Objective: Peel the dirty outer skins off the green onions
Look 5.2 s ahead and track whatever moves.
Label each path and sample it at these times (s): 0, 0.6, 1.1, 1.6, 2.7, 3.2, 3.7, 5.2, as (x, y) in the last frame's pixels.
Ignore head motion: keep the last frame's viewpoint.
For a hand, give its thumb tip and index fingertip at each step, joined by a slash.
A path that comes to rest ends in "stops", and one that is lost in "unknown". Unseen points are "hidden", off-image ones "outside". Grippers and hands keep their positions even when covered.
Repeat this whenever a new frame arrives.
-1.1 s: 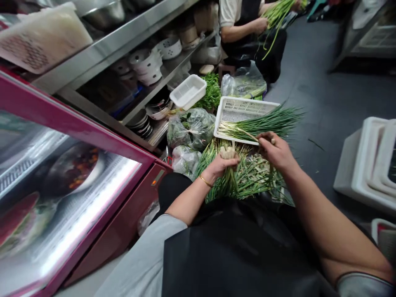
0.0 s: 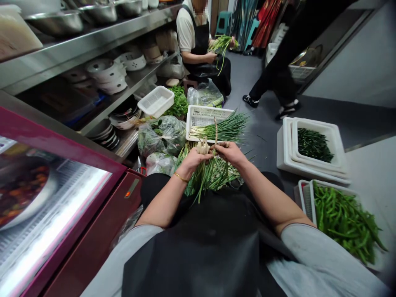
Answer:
right hand: (213, 147)/(213, 151) (231, 148)/(231, 152) (221, 148)/(221, 151) (236, 137)/(237, 144) (217, 149)/(218, 151) (221, 142)/(223, 147) (220, 149)/(221, 154) (214, 151)/(215, 154)

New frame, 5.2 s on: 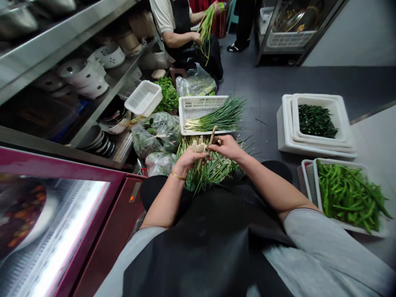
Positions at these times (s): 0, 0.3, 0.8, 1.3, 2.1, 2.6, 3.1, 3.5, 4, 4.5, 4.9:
bunch of green onions: (199, 158) (199, 160) (200, 161) (198, 162) (197, 162) (197, 157) (199, 158) (194, 157) (205, 160) (200, 156) (189, 154)
left hand: (210, 155)/(208, 150) (208, 157)/(207, 151) (209, 158)/(207, 153) (207, 158)/(206, 155) (205, 159)/(202, 156) (210, 153)/(206, 150) (211, 156)/(206, 152) (204, 152)/(202, 150) (218, 157)/(215, 152) (209, 151)/(205, 149) (195, 153)/(193, 149)
right hand: (208, 147)/(210, 149) (217, 140)/(218, 145) (205, 154)/(215, 156) (214, 145)/(218, 141) (211, 138)/(212, 139) (217, 139)/(214, 138) (213, 145)/(213, 146) (218, 141)/(224, 145) (217, 116)/(211, 124) (214, 154)/(216, 156) (264, 149)/(262, 151)

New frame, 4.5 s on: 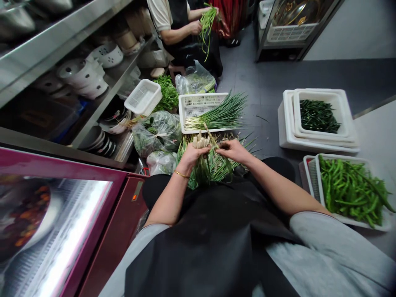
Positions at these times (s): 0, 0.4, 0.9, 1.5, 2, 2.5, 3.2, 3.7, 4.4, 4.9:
bunch of green onions: (202, 153) (192, 151) (208, 142) (192, 116) (210, 125) (208, 112) (208, 114) (208, 114) (208, 114) hidden
bunch of green onions: hidden hidden hidden hidden hidden hidden hidden (196, 154) (209, 150) (202, 148)
left hand: (210, 149)/(207, 146) (197, 151)/(195, 147) (213, 135)/(212, 130) (195, 115)/(195, 118) (187, 113)/(189, 114) (179, 140)/(179, 143) (182, 149)/(182, 148) (192, 146)/(192, 145) (207, 148)/(207, 149) (187, 131)/(191, 138)
right hand: (216, 152)/(218, 153) (267, 145)/(265, 147) (218, 144)/(217, 146) (205, 94)/(200, 88) (210, 131)/(207, 130) (201, 114)/(202, 107) (186, 146)/(191, 144) (196, 142)/(196, 144) (204, 146)/(207, 145) (199, 151)/(201, 148)

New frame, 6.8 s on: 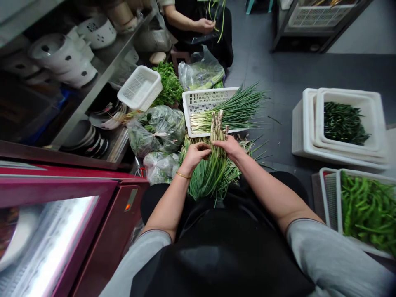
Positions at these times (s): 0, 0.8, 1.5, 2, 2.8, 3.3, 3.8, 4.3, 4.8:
bunch of green onions: (217, 148) (253, 159) (256, 160) (245, 159) (243, 161) (248, 158) (280, 152) (261, 145) (256, 146)
small bunch of green onions: hidden hidden hidden (215, 155) (219, 149) (210, 150) (192, 153) (222, 159) (215, 159)
left hand: (213, 150)/(210, 148) (218, 125)/(216, 132) (213, 126)/(215, 129) (214, 133)/(215, 137) (233, 141)/(227, 140) (226, 144)/(218, 146) (205, 145)/(201, 146) (235, 158)/(230, 160) (225, 152)/(225, 153)
right hand: (210, 143)/(212, 140) (246, 163)/(243, 156) (250, 164)/(246, 157) (236, 155)/(235, 150) (236, 160)/(234, 155) (236, 158)/(235, 153) (267, 151)/(262, 144) (250, 140)/(247, 132) (245, 150)/(244, 144)

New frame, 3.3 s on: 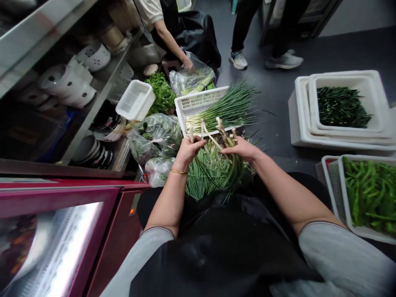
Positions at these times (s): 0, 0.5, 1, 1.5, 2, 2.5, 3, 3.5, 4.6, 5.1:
bunch of green onions: (231, 153) (258, 143) (241, 139) (238, 141) (222, 150) (232, 144) (225, 147) (242, 140) (219, 151) (253, 136)
small bunch of green onions: (194, 148) (181, 153) (206, 156) (200, 157) (198, 155) (202, 154) (208, 153) (197, 163) (201, 147) (198, 162)
left hand: (209, 141)/(202, 144) (192, 145)/(189, 147) (218, 153)/(215, 156) (208, 149)/(210, 151) (200, 138)/(200, 143) (219, 148)/(215, 148) (216, 143)/(216, 149) (202, 153)/(202, 155) (212, 138)/(206, 141) (215, 160)/(213, 158)
right hand: (219, 154)/(220, 149) (244, 144)/(242, 137) (228, 135)/(228, 128) (227, 145)/(228, 140) (213, 150)/(216, 147) (221, 138)/(223, 135) (213, 143)/(217, 142) (231, 129)/(235, 128) (212, 152)/(217, 153) (242, 125)/(244, 128)

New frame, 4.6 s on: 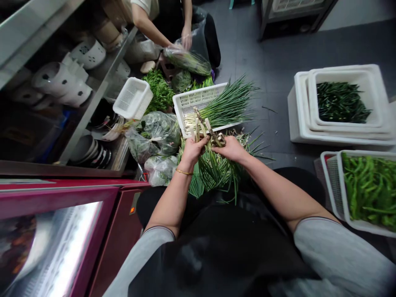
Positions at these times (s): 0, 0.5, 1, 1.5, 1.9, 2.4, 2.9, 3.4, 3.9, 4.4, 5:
bunch of green onions: (218, 148) (251, 133) (264, 129) (253, 134) (230, 143) (222, 148) (237, 136) (247, 132) (234, 138) (226, 146) (215, 153)
small bunch of green onions: (199, 145) (197, 160) (190, 163) (188, 157) (214, 155) (205, 156) (194, 157) (188, 159) (196, 161) (180, 153) (182, 144)
left hand: (210, 136)/(204, 139) (213, 158)/(212, 156) (202, 165)/(202, 163) (195, 148)/(198, 154) (230, 151)/(226, 148) (218, 155)/(213, 155) (207, 152)/(201, 152) (201, 155)/(197, 155) (210, 161)/(206, 160) (189, 141)/(192, 143) (190, 129)/(187, 133)
right hand: (210, 149)/(215, 150) (240, 121)/(243, 124) (255, 112)/(256, 122) (242, 120)/(242, 116) (221, 126)/(219, 128) (212, 150)/(214, 145) (225, 126)/(231, 127) (236, 129)/(239, 128) (219, 135)/(224, 134) (215, 140)/(216, 137) (208, 156)/(211, 154)

